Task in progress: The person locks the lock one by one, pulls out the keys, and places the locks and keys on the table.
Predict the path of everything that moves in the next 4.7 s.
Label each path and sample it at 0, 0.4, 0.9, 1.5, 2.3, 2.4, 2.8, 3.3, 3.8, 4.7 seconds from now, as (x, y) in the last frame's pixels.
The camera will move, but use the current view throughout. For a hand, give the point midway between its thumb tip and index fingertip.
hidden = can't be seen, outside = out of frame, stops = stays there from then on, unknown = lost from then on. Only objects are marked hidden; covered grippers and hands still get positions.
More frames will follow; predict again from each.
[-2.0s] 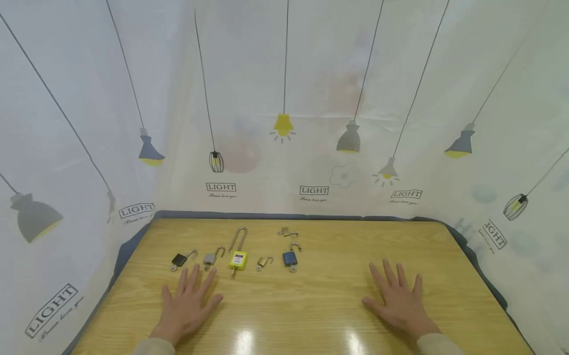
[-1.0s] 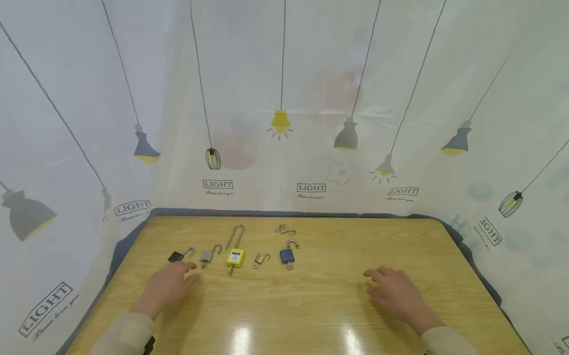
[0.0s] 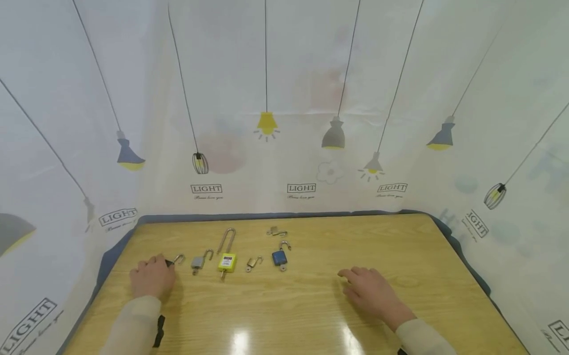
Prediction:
black padlock: (169, 263) (168, 262) (169, 262) (167, 264) (196, 268) (205, 269) (237, 276) (265, 285) (272, 286) (280, 290)
small key of the black padlock: hidden hidden hidden hidden hidden hidden (234, 290) (262, 298) (270, 301) (279, 305)
left hand: (174, 259) (173, 259) (174, 260) (174, 259) (206, 263) (214, 265) (244, 272) (270, 282) (277, 284) (286, 288)
right hand: (339, 277) (338, 275) (337, 277) (336, 277) (327, 278) (326, 278) (313, 272) (288, 266) (283, 271) (281, 269)

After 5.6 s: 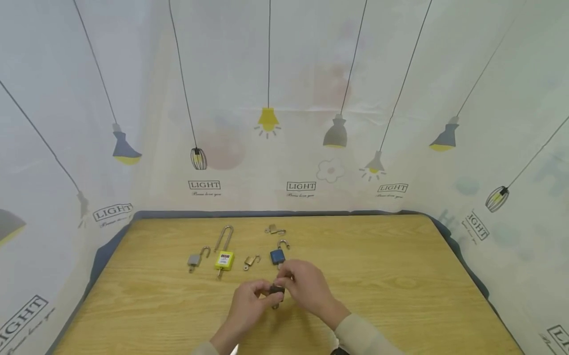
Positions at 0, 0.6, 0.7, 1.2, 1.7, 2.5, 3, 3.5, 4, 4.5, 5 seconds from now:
black padlock: (276, 290) (271, 286) (270, 283) (268, 276) (271, 279) (270, 276) (262, 267) (256, 273) (222, 289) (205, 296) (200, 300)
small key of the black padlock: (276, 306) (270, 302) (270, 297) (270, 288) hidden hidden (268, 291) (268, 301) (267, 302) (263, 306) (259, 308)
left hand: (283, 287) (278, 283) (276, 280) (272, 272) (276, 271) (274, 269) (267, 259) (260, 265) (229, 282) (211, 288) (206, 292)
right hand: (278, 277) (281, 270) (282, 272) (274, 286) (272, 284) (272, 283) (271, 292) (270, 300) (270, 301) (265, 305) (262, 307)

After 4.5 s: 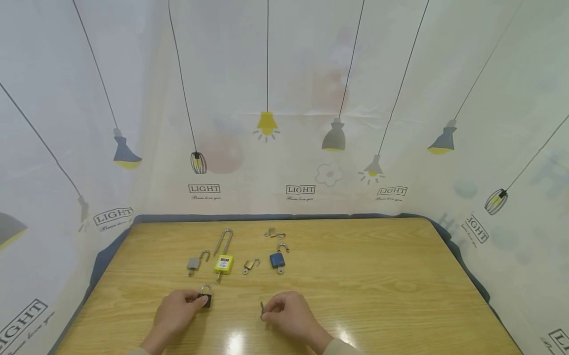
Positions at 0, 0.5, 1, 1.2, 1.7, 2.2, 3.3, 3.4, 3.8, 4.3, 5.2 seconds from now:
small key of the black padlock: (262, 310) (258, 312) (255, 310) (246, 314) (222, 326) (202, 323) hidden hidden (195, 327) stops
left hand: (210, 292) (205, 296) (203, 296) (203, 296) (201, 297) (193, 292) (180, 289) (180, 289) (183, 286) (192, 270) (198, 265)
right hand: (264, 309) (261, 311) (258, 311) (251, 312) (228, 327) (211, 326) (207, 326) (206, 327) (220, 321) (265, 300) (323, 285)

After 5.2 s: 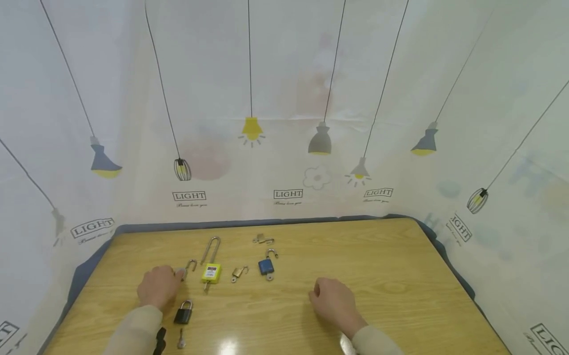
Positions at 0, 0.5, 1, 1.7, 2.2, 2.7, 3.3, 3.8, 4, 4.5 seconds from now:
silver-grey padlock: (180, 273) (181, 272) (181, 272) (178, 270) (192, 268) (233, 283) (264, 292) (269, 298) stops
small key of the silver-grey padlock: hidden hidden hidden hidden (190, 282) (230, 296) (261, 306) hidden hidden hidden
left hand: (184, 275) (185, 275) (186, 269) (184, 265) (198, 263) (238, 277) (266, 287) (272, 292) stops
right hand: (312, 290) (315, 292) (314, 292) (313, 292) (310, 292) (300, 287) (281, 270) (274, 271) stops

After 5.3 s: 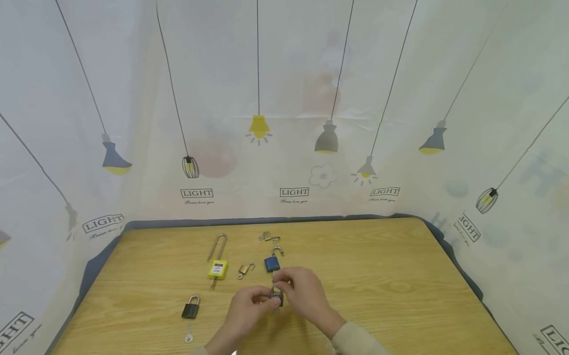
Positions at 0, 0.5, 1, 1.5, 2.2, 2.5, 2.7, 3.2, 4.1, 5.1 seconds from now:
silver-grey padlock: (276, 298) (268, 289) (269, 285) (268, 285) (271, 287) (271, 287) (272, 289) (270, 288) (266, 286) (235, 289)
small key of the silver-grey padlock: (276, 311) (268, 300) hidden hidden hidden (273, 303) hidden hidden (271, 302) (291, 289)
left hand: (280, 291) (273, 281) (273, 278) (273, 278) (274, 279) (274, 279) (275, 281) (274, 281) (270, 279) (239, 281)
right hand: (276, 276) (281, 274) (266, 297) (267, 291) (270, 295) (273, 294) (274, 295) (273, 292) (273, 300) (290, 289)

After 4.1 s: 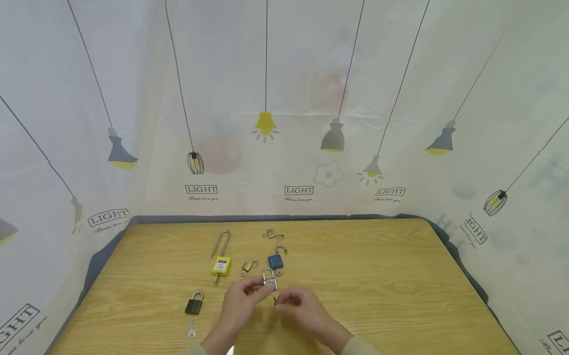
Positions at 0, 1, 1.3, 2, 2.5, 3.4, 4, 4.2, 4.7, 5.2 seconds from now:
silver-grey padlock: (269, 284) (238, 286) (217, 290) (215, 303) stops
small key of the silver-grey padlock: (275, 300) (294, 287) (292, 290) (290, 292) (289, 294) (273, 300) (232, 317) (219, 322) (213, 322) (212, 321)
left hand: (274, 277) (243, 278) (223, 283) (221, 298) (217, 299) (211, 294) (199, 288) (199, 289) (198, 291) (198, 293)
right hand: (276, 298) (294, 287) (292, 289) (291, 291) (289, 291) (273, 300) (239, 318) (229, 324) (221, 323) (221, 322)

